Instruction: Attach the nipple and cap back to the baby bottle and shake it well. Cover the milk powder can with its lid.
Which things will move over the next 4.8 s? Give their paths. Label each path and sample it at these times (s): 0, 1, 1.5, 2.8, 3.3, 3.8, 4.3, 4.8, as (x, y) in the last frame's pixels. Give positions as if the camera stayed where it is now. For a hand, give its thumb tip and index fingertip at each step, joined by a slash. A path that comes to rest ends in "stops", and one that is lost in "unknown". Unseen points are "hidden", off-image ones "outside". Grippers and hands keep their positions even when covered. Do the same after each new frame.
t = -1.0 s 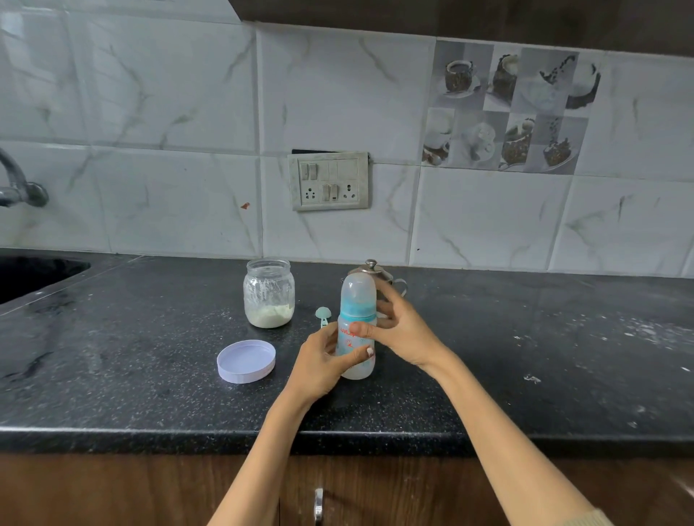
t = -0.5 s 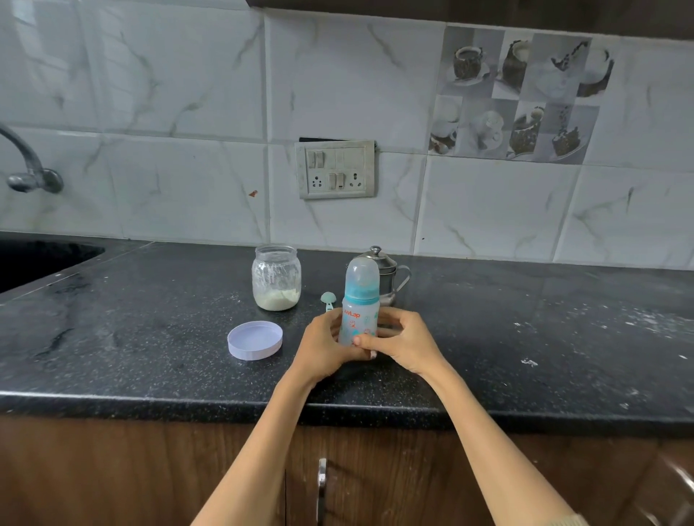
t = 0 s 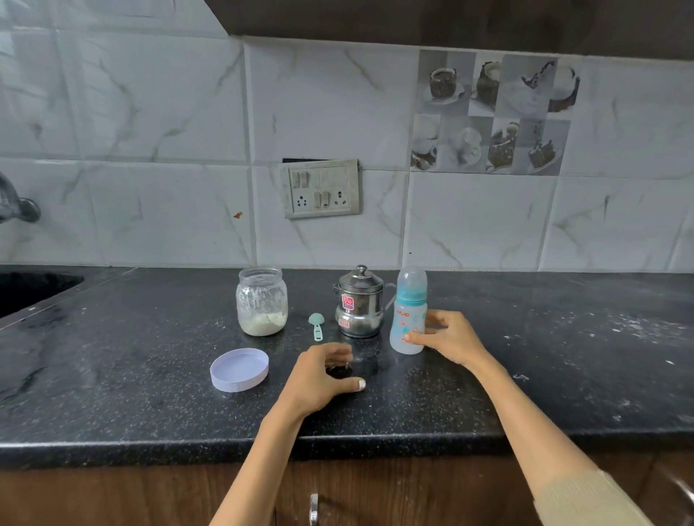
baby bottle with teal collar and clear cap: (409, 311) (420, 291) stops
lavender plastic jar lid: (240, 369) (240, 369) (239, 359) (252, 263) (249, 268) stops
left hand: (365, 385)/(351, 345) (309, 341)/(265, 311) (271, 365)/(219, 353) (282, 294)/(254, 284) (283, 294)/(252, 284) stops
right hand: (405, 340)/(410, 316) (338, 360)/(357, 317) (263, 376)/(280, 329) (286, 282)/(239, 263) (255, 288)/(253, 268) (237, 279)/(265, 262) (240, 278)/(259, 259) (244, 276)/(269, 263)

